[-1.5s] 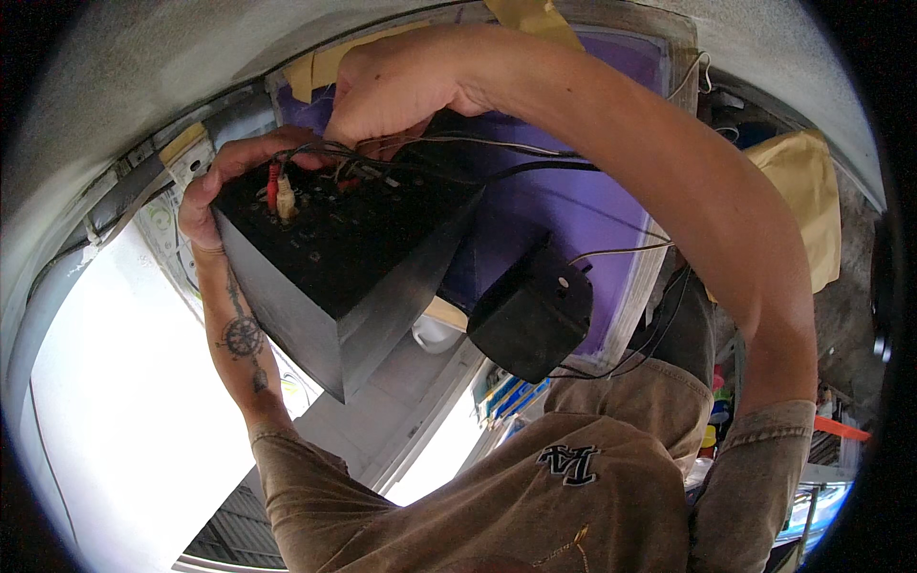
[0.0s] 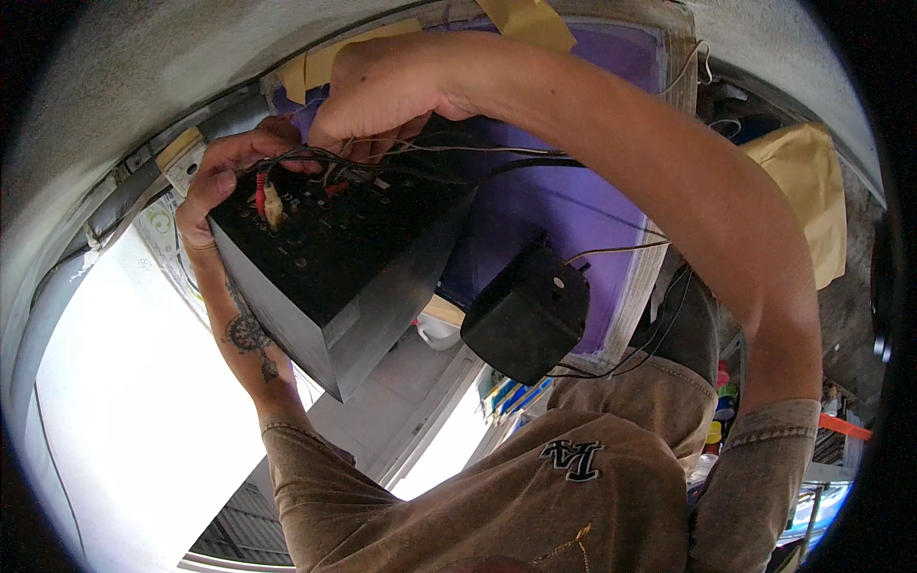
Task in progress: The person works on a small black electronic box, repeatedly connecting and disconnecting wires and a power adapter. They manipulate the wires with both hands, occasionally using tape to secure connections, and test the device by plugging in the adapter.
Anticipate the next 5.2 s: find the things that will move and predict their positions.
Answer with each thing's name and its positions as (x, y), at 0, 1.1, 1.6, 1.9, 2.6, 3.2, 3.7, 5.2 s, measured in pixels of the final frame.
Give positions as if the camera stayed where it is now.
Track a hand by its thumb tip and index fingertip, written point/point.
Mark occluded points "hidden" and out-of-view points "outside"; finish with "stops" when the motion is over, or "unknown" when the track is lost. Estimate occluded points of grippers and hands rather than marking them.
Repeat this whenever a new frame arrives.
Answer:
large black subwoofer box: (332, 268) (333, 269) (333, 267) (333, 267) (332, 265) (325, 286) stops
small black satellite speaker: (526, 315) (526, 315) (526, 315) (526, 315) (526, 315) (526, 315) (570, 293) (514, 288)
left hand: (213, 190)/(292, 156) (209, 200)/(291, 163) (203, 197)/(284, 161) (206, 196)/(285, 159) (213, 196)/(296, 153) (221, 377)/(180, 309) (587, 358)/(545, 310) (537, 307)/(520, 279)
right hand: (317, 160)/(349, 163) (297, 179)/(328, 171) (300, 181)/(330, 171) (305, 177)/(332, 168) (317, 146)/(341, 144) (578, 324)/(494, 258) (613, 359)/(552, 220) (557, 313)/(530, 220)

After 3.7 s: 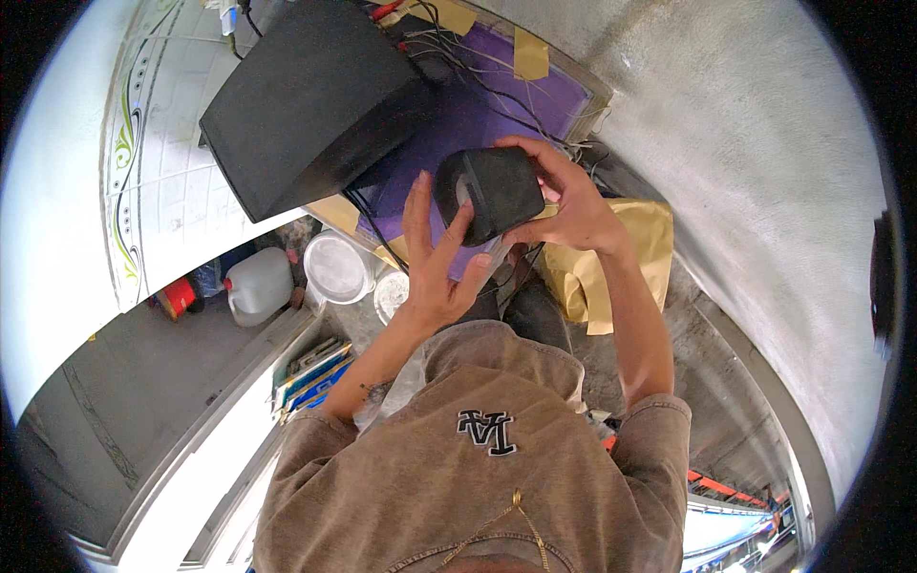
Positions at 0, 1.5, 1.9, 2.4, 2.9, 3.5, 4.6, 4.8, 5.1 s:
small black satellite speaker: (490, 192) (439, 188) (440, 187) (443, 189) (446, 191) stops
left hand: (481, 253)/(463, 204) (434, 223)/(427, 200) (434, 220)/(426, 199) (433, 220)/(429, 204) (437, 220)/(433, 204) (321, 230)/(301, 213) (398, 230)/(341, 195) (392, 228)/(343, 195) (349, 182)/(304, 163)
right hand: (508, 246)/(498, 144) (454, 226)/(471, 148) (454, 224)/(470, 147) (452, 225)/(470, 146) (454, 223)/(468, 144) (468, 129)/(483, 90) outside stops

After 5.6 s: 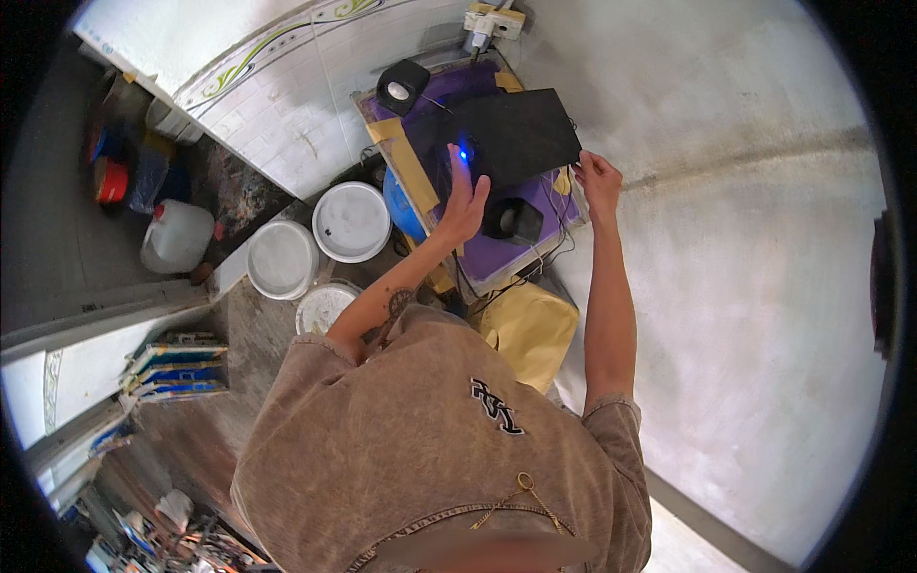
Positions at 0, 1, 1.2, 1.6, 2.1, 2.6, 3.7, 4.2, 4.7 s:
large black subwoofer box: (513, 136) (513, 136) (513, 136) (513, 136) (513, 136) (515, 138) (509, 129) (499, 131) (495, 130)
left hand: (485, 175)/(452, 146) (484, 184)/(452, 132) (478, 182)/(454, 132) (437, 213)/(412, 168) (449, 253)/(443, 216) (482, 158)/(458, 135) (462, 132)/(449, 123) (446, 145)/(430, 133) (422, 180)/(406, 183)
right hand: (580, 152)/(578, 152) (573, 156)/(571, 157) (574, 157)/(569, 157) (593, 242)/(586, 234) (521, 276)/(541, 255) (568, 150)/(565, 147) (560, 154)/(555, 154) (551, 159)/(547, 159) (550, 155)/(546, 158)

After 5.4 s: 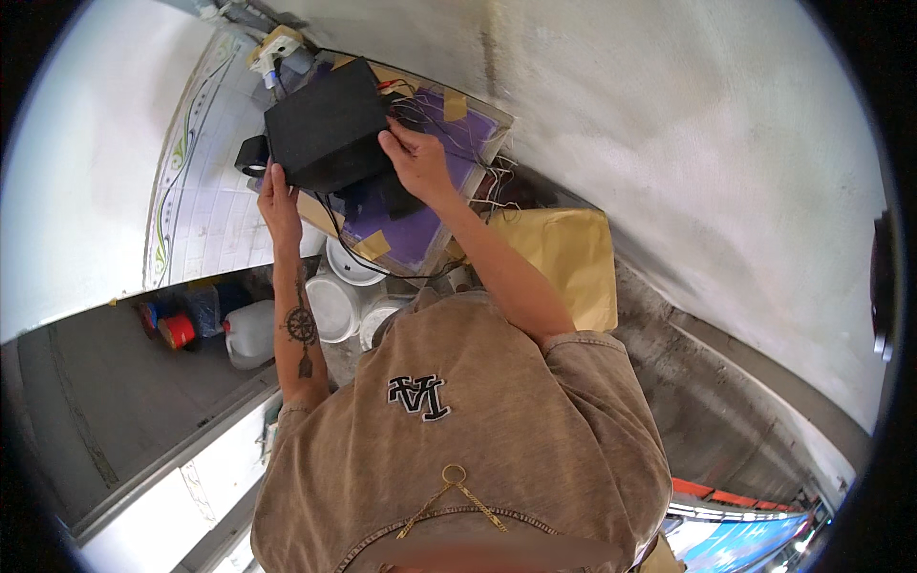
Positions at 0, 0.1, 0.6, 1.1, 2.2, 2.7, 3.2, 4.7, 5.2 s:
thin pale speaker wire: (494, 203) (494, 203) (494, 203) (494, 203) (494, 203) (494, 203) (407, 197) stops
left hand: (273, 169)/(276, 155) (269, 164)/(272, 150) (265, 163)/(266, 150) (261, 163)/(262, 151) (242, 166)/(255, 154) (263, 167)/(240, 145) (400, 223)/(392, 162) (389, 220)/(390, 168) (388, 223)/(387, 169)
right hand: (383, 136)/(388, 123) (379, 141)/(385, 123) (378, 149)/(380, 129) (382, 160)/(383, 136) (446, 187)/(450, 171) (445, 194)/(443, 180) (430, 200)/(429, 193) stops

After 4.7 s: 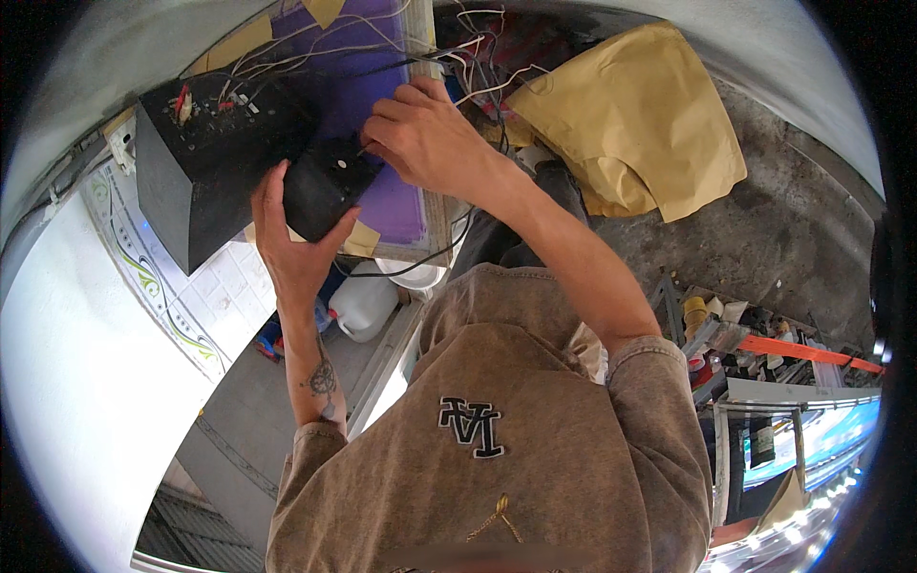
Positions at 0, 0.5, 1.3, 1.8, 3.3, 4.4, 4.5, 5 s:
small black satellite speaker: (327, 189) (328, 187) (320, 203) (329, 219) (330, 213) (326, 208) (322, 206) (319, 194)
thin pale speaker wire: (364, 149) (366, 147) (358, 163) (345, 178) (373, 182) (369, 174) (365, 170) (369, 136)
left hand: (349, 208)/(287, 159) (350, 212)/(286, 163) (349, 227)/(277, 185) (257, 212)/(302, 184) (281, 228)/(295, 173) (307, 243)/(275, 174) (318, 239)/(271, 175) (351, 213)/(279, 180)
right hand: (379, 151)/(376, 143) (380, 147)/(376, 140) (372, 162)/(371, 154) (363, 175)/(359, 167) (385, 188)/(386, 178) (382, 175)/(380, 165) (381, 168)/(378, 158) (396, 128)/(384, 117)

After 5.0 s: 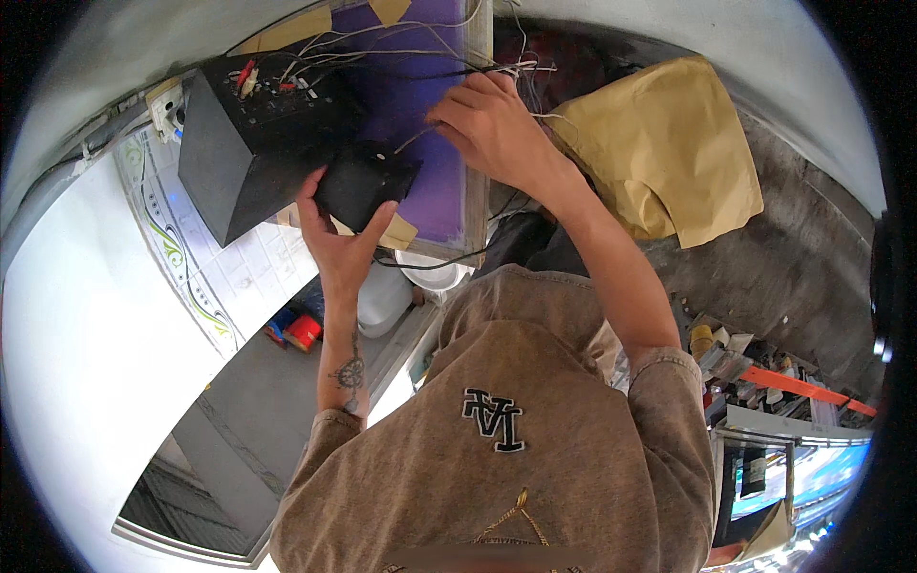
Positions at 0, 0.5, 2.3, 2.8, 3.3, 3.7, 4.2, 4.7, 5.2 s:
thin pale speaker wire: (418, 136) (418, 136) (493, 106) stops
left hand: (394, 206)/(326, 167) (396, 204)/(326, 164) (252, 191)/(216, 178) stops
right hand: (446, 131)/(436, 120) (456, 148)/(440, 131) (368, 134)/(338, 123) (368, 133)/(336, 122) (370, 132)/(339, 123) (377, 135)/(347, 119) stops

